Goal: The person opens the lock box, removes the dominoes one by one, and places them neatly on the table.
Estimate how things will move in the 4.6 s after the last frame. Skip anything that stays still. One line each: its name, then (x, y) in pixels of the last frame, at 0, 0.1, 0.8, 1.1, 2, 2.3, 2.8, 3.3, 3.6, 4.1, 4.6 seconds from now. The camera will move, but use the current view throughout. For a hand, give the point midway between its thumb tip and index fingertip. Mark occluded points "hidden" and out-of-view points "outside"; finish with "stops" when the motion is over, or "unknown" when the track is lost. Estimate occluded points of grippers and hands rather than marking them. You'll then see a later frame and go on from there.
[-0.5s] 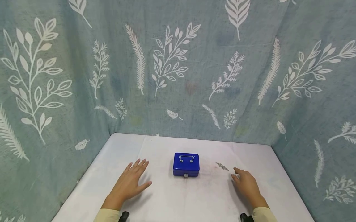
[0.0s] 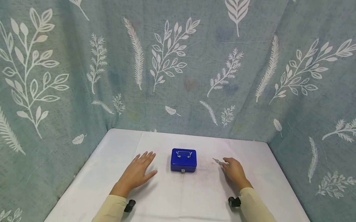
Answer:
small silver keys on a ring: (219, 162) (219, 162) (217, 160) (217, 160) (218, 160) (217, 160) (216, 162) (216, 162) (215, 163) (214, 164) (211, 166)
left hand: (150, 162) (152, 161) (165, 156) (166, 154) stops
right hand: (216, 161) (215, 161) (211, 159) (211, 160) (212, 160) (213, 161) (211, 163) (210, 163) (209, 163) (208, 164) (205, 165)

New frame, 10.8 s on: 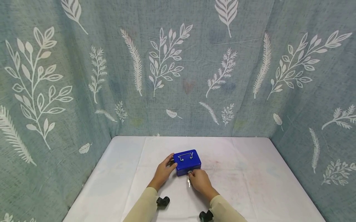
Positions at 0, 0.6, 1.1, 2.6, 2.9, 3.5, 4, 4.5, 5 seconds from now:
right hand: (184, 176) (184, 176) (183, 176) (193, 159) (189, 157) (189, 159) (191, 160) stops

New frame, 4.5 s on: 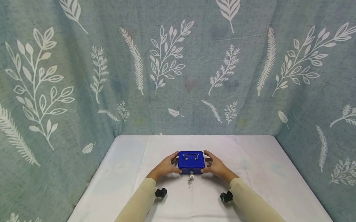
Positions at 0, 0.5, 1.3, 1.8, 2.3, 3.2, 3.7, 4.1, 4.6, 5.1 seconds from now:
left hand: (174, 160) (174, 160) (174, 154) (174, 148) (173, 148) (175, 150) (175, 151) (174, 152) (174, 152) (175, 156)
right hand: (195, 160) (195, 160) (196, 153) (195, 149) (195, 154) stops

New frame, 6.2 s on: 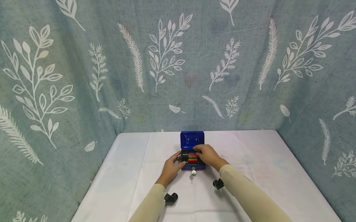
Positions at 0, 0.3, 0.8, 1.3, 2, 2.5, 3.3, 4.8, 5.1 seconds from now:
blue domino: (192, 154) (192, 154) hidden hidden (192, 152) (194, 149) (195, 149) (208, 150) (210, 152)
right hand: (188, 151) (186, 152) (183, 153) (183, 153) (184, 152) (184, 149) (188, 145) (201, 146) (204, 149)

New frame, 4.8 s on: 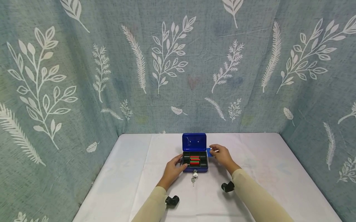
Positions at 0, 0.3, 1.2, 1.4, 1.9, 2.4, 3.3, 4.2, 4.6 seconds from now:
blue domino: (210, 152) (212, 155) (216, 160) stops
right hand: (203, 148) (206, 151) (210, 156) stops

